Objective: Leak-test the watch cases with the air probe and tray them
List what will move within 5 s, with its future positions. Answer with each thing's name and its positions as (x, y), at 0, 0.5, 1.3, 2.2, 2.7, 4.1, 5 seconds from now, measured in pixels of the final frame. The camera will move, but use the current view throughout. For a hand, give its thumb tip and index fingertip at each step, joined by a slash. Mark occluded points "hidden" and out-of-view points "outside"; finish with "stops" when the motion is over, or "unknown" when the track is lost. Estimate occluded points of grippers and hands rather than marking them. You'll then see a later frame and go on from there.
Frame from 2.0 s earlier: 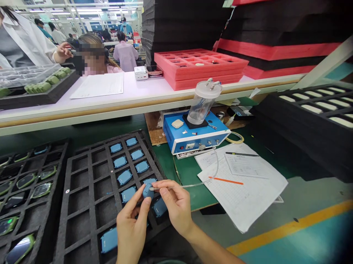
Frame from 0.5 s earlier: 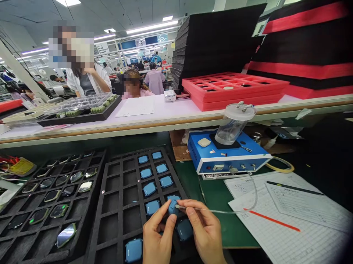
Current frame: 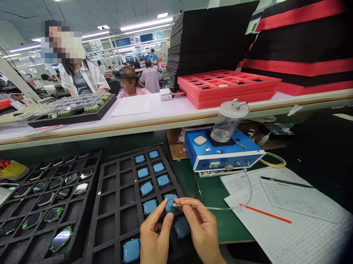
air probe with clear tube: (178, 206) (179, 204) (181, 202) (181, 204) (181, 203) (181, 214) (184, 207)
blue watch case: (170, 207) (170, 205) (171, 204) (173, 205) (172, 204) (132, 219) (132, 219)
blue watch case: (40, 186) (40, 186) (40, 186) (40, 186) (40, 186) (35, 196) (135, 213)
left hand: (172, 212)/(167, 200) (173, 211)/(166, 198) (174, 209)/(166, 196) (176, 211)/(169, 198) (176, 211)/(167, 197) (53, 187)/(49, 187) (129, 213)/(125, 199)
right hand: (185, 204)/(179, 204) (185, 203)/(179, 203) (186, 201)/(180, 201) (188, 203)/(183, 202) (188, 203)/(181, 201) (183, 212)/(185, 211) (188, 203)/(182, 201)

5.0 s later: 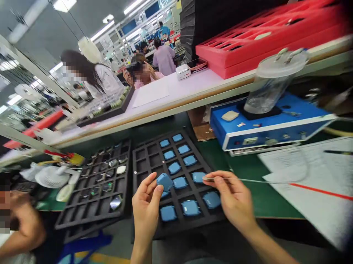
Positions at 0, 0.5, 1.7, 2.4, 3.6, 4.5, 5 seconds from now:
blue watch case: (164, 182) (195, 177) (196, 172) (197, 173) (203, 173) stops
left hand: (160, 183)/(155, 174) (198, 185)/(195, 177) (199, 185)/(195, 177) (199, 185)/(195, 177) (199, 181)/(190, 174) (199, 182)/(190, 175) (199, 184)/(193, 175)

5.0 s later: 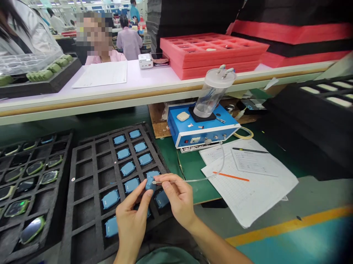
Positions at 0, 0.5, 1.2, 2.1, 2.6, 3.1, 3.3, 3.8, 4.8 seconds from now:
air probe with clear tube: (158, 183) (158, 184) (159, 183) (158, 183) (158, 183) (159, 183) (159, 183) (158, 183) (163, 188)
blue watch case: (151, 184) (151, 185) (151, 184) (151, 185) (151, 184) (151, 184) (151, 184) (151, 185) (116, 179)
left hand: (151, 190)/(146, 180) (151, 191)/(147, 181) (150, 190)/(146, 181) (151, 189)/(146, 180) (151, 189)/(146, 180) (151, 190)/(146, 180) (151, 191)/(146, 181) (151, 190)/(146, 180) (109, 185)/(116, 175)

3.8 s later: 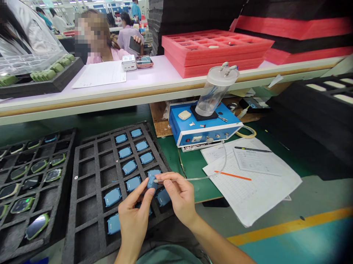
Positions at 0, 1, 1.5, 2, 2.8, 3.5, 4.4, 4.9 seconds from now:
air probe with clear tube: (160, 181) (164, 186) (161, 188) (159, 189) (160, 181) stops
blue watch case: (152, 183) (118, 178) (111, 176) stops
blue watch case: (51, 139) (51, 139) (41, 150) (40, 152) (149, 184) (151, 180) stops
left hand: (152, 188)/(148, 179) (112, 183)/(118, 174) (60, 151)/(58, 148) (57, 145)/(51, 143) (147, 188)/(150, 180) (151, 188)/(153, 181) stops

